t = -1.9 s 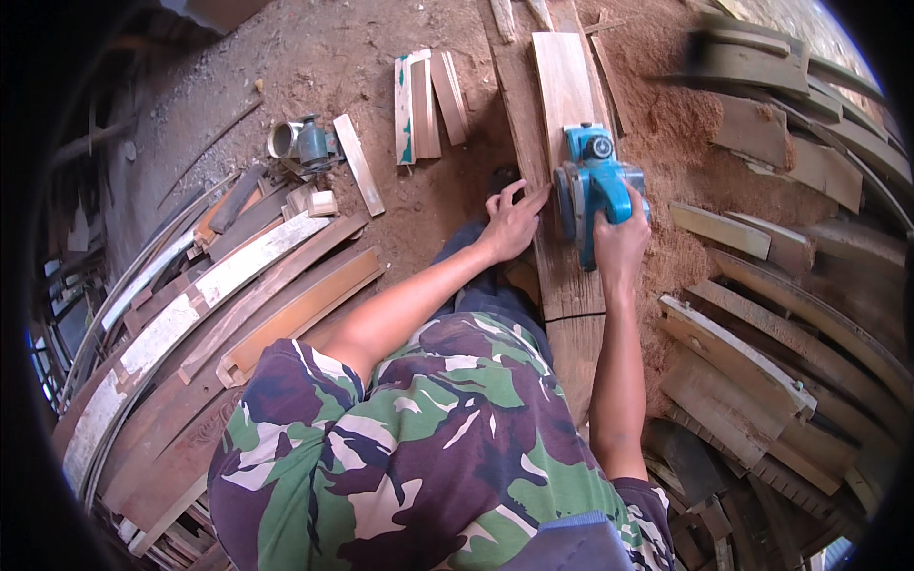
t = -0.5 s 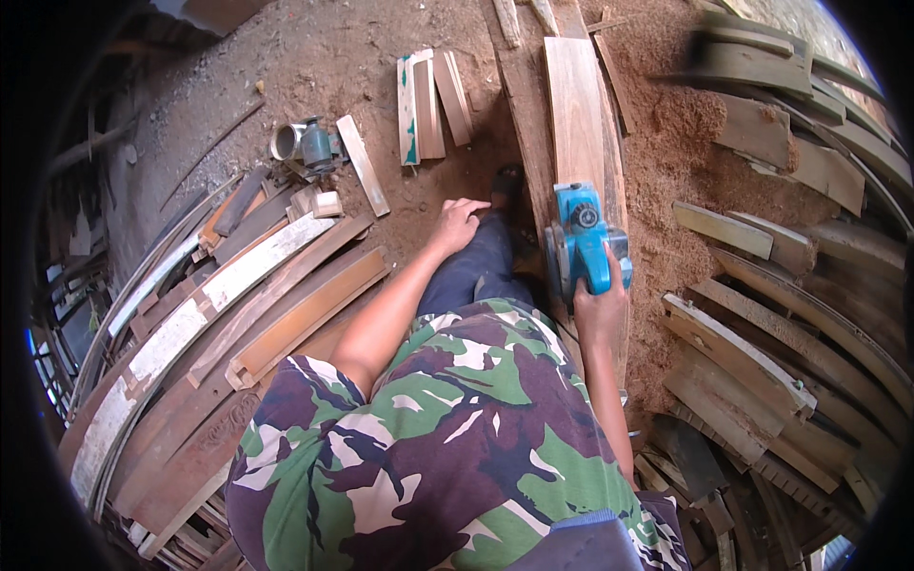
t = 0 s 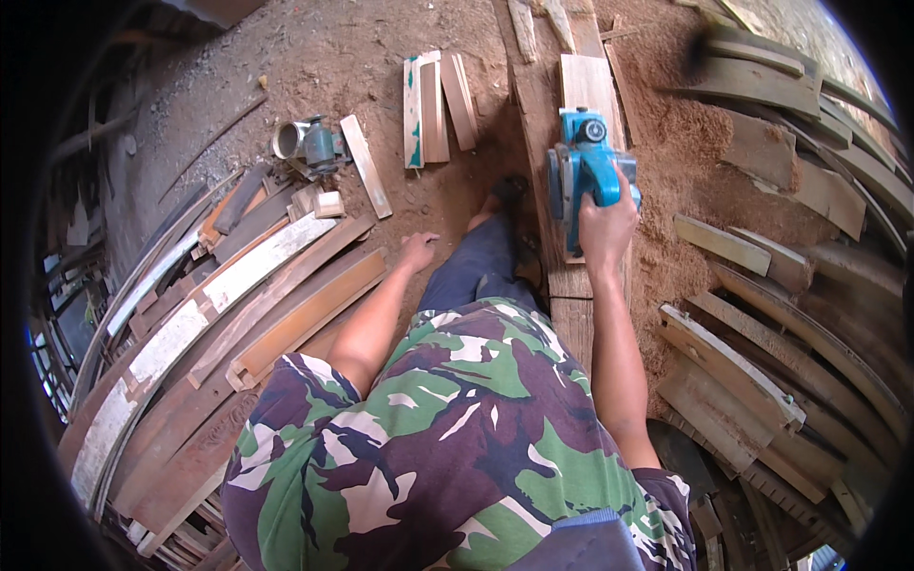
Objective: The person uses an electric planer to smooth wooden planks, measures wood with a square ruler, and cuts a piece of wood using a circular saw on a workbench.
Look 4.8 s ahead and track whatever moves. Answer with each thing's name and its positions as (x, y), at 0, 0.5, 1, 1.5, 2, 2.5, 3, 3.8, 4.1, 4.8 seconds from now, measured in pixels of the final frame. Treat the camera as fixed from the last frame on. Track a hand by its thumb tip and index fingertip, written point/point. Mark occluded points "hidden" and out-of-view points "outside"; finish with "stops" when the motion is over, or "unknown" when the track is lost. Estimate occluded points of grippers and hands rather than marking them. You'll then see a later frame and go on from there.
blue electric planer: (591, 174) (596, 62) (599, 335) (590, 365) stops
pale wooden plank: (587, 93) (587, 93) (587, 93) (585, 158) (579, 138) (579, 142) (600, 136) (603, 95) (605, 108) (597, 110)
wooden marking gauge: hidden hidden (583, 497) (583, 497) (583, 497) (590, 500) (694, 468) (721, 284) stops
left hand: (430, 244)/(438, 237) (409, 184)/(416, 177) (521, 116)/(545, 91) (570, 165)/(593, 133) (543, 192)/(532, 147) (599, 191)/(564, 137) (614, 190)/(577, 134) (632, 157)/(598, 108) (584, 183)/(593, 129) (592, 79)/(629, 88)
right hand: (590, 192)/(614, 164) (562, 37)/(594, 58) (589, 336)/(581, 345) (584, 363)/(592, 368) (575, 466)/(582, 486) (581, 483)/(580, 490) (665, 450)/(681, 440) (682, 285)/(683, 276) (685, 280)/(687, 271) (690, 288)/(692, 281)

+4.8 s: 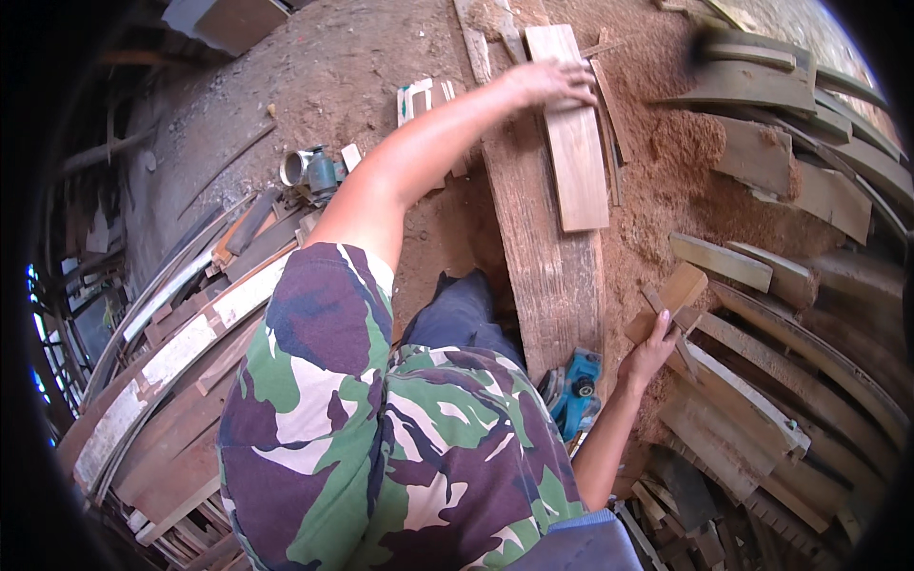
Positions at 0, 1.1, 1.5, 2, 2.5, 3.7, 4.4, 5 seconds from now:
pale wooden plank: (570, 131) (584, 147) (584, 147) (584, 147) (567, 116) (547, 161) (535, 152) (545, 175)
wooden marking gauge: (671, 304) (609, 146) (592, 68) (636, 30) (674, 421) (577, 505) (572, 514) (572, 514)
small white wood block: (589, 443) (589, 443) (589, 443) (589, 443) (589, 443) (589, 443) (591, 438) (539, 328)
left hand: (559, 100)/(598, 105) (561, 211)/(546, 127) (567, 209)/(542, 130) (569, 211)/(554, 130) (606, 139)/(546, 90) (455, 209)/(484, 168) (484, 214)/(533, 185) (518, 196)/(576, 201)
right hand: (667, 311)/(673, 303) (587, 170)/(613, 154) (571, 77)/(595, 70) (618, 44)/(631, 48) (661, 408)/(669, 408) (569, 511)/(573, 511) (577, 431)/(595, 439) (546, 340)/(577, 321)

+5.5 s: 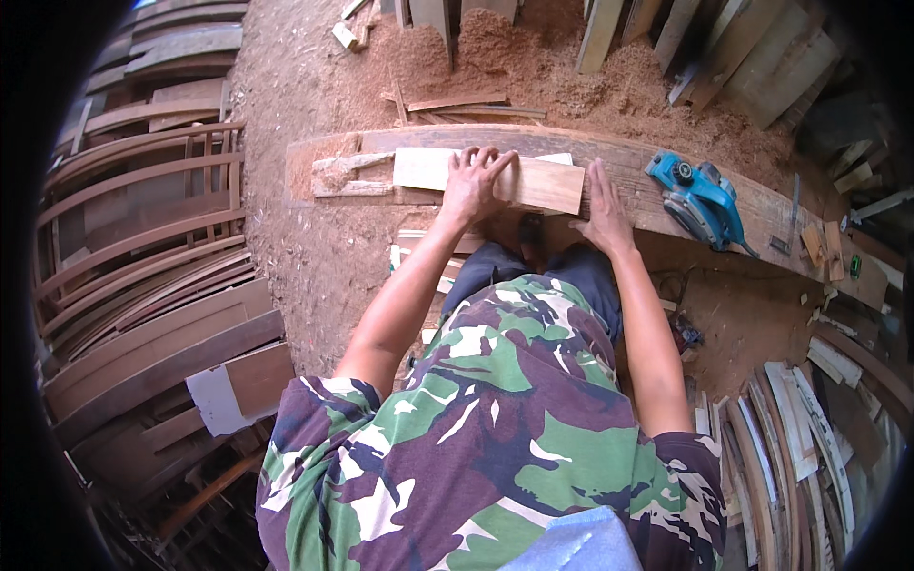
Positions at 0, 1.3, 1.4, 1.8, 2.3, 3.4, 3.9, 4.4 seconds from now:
pale wooden plank: (488, 178) (476, 179) (460, 175) (435, 147) (440, 160) (477, 193) (467, 202) (474, 196)
red circular saw: (683, 335) (683, 335) (683, 335) (683, 335) (682, 342) (646, 311) (620, 232) (616, 222)
left hand: (504, 203)/(512, 151) (487, 213)/(493, 164) (475, 211)/(479, 162) (470, 197)/(473, 141) (471, 200)/(483, 148) (499, 235)/(501, 186) (529, 252)/(512, 186) (523, 243)/(509, 186)
right hand: (579, 219)/(594, 161) (699, 289)/(705, 293) (666, 306)/(671, 308) (654, 314)/(657, 315) (651, 335)/(655, 329) (672, 332)/(673, 314) (648, 241)/(638, 221) (641, 240)/(637, 222)

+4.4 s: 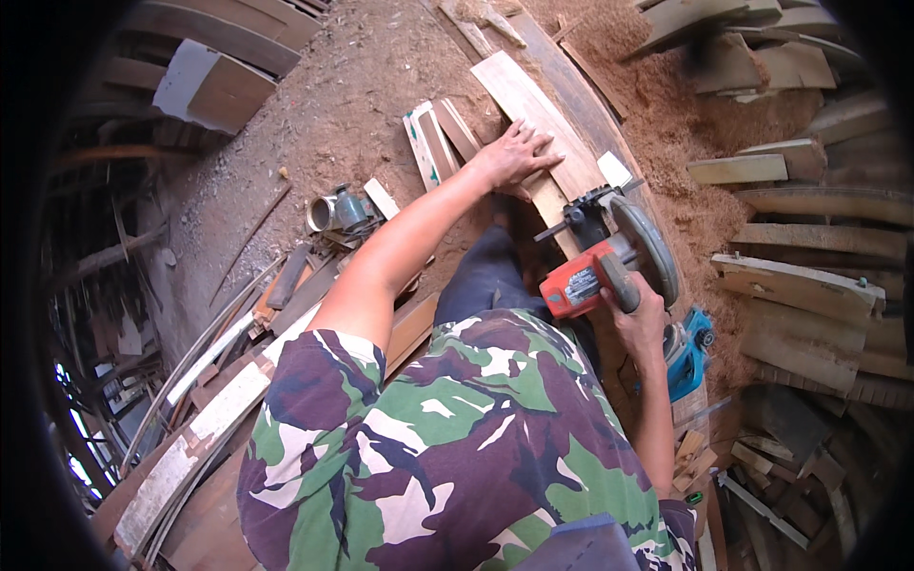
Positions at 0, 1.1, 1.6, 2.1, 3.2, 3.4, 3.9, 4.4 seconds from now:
pale wooden plank: (543, 128) (528, 109) (513, 79) stops
red circular saw: (607, 260) (588, 223) (579, 215) (572, 200) (552, 168) (550, 165) (534, 154) (527, 145)
left hand: (524, 198)/(565, 156) (520, 165)/(549, 147) (523, 197)/(528, 208) (512, 185)/(516, 192) (489, 162)/(494, 170) (483, 157)/(487, 165) (467, 148)/(471, 156) (458, 142)/(462, 148)
right hand: (606, 292)/(617, 279) (586, 259)/(597, 252) (578, 244)/(590, 238) (567, 230)/(580, 223) (544, 195)/(555, 188) (540, 192)/(549, 184) (527, 190)/(531, 168) (509, 177)/(519, 154)

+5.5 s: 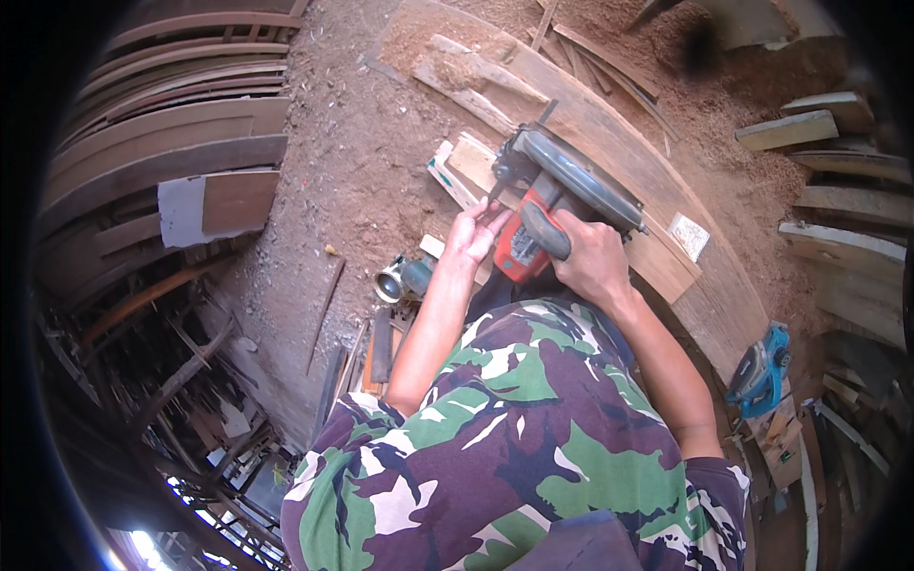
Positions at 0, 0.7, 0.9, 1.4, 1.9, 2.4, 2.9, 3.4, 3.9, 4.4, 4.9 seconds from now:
pale wooden plank: (657, 260) (657, 260) (657, 260) (657, 260) (657, 260) (657, 260) (614, 220) (681, 257) stops
red circular saw: (554, 200) (548, 195) (545, 191) (536, 188) (656, 295) (732, 467) (657, 535) (651, 450) (641, 398) (646, 381) hidden
thin wood offcut strip: hidden (670, 243) (670, 243) (670, 243) (670, 243) (643, 142) (552, 5) stops
left hand: (482, 197)/(490, 200) (471, 189)/(476, 191) (467, 185)/(476, 186) (457, 175)/(468, 182) (448, 153)/(449, 144) (637, 140)/(636, 135) (607, 186)/(632, 158) (654, 261)/(678, 234) (658, 322)/(679, 275) (650, 313)/(683, 278) (609, 208)/(601, 210)
right hand: (556, 249)/(554, 227) (540, 238)/(539, 218) (536, 233)/(536, 212) (521, 222)/(521, 195) (600, 277)/(613, 239) (713, 470)/(727, 468) (633, 502)/(635, 498) (636, 415)/(636, 418) (623, 365)/(624, 364) (616, 337)/(617, 328) (676, 291)/(714, 266)

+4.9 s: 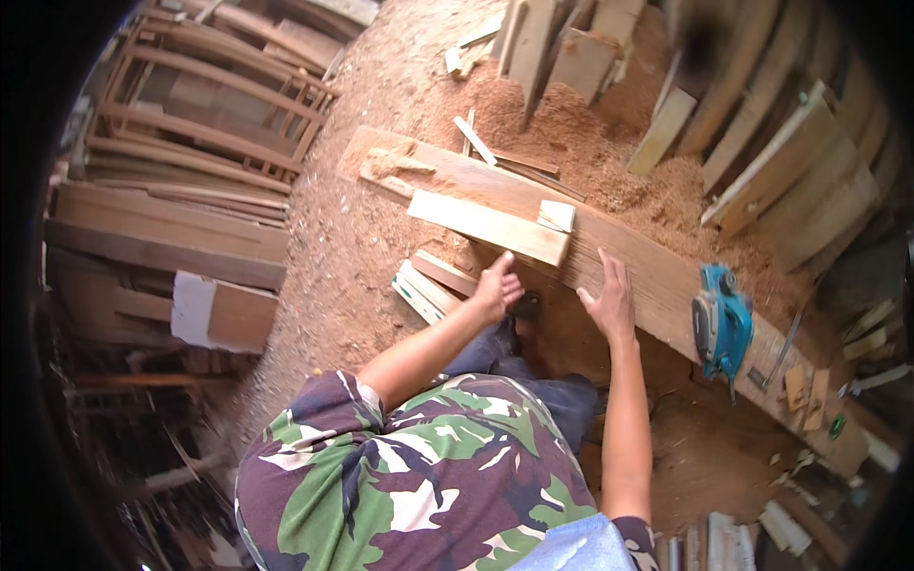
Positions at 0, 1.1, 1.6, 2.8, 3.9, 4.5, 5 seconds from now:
blue electric planer: (723, 323) (723, 323) (723, 323) (723, 323) hidden (717, 313) (644, 258)
pale wooden plank: (488, 227) (451, 203) (454, 234) (455, 197) (430, 187) (450, 203) (450, 203)
left hand: (508, 254)/(511, 267) (452, 220)/(453, 215) (467, 278)/(426, 248) (442, 212)/(437, 201) (472, 372)/(462, 373) (529, 409)/(521, 407) (494, 356)/(487, 353)
right hand: (584, 291)/(602, 249) (517, 243)/(522, 217) (489, 242)/(496, 242) (668, 279)/(677, 248) (473, 219)/(485, 196) (721, 320)/(730, 309) (656, 275)/(665, 263)

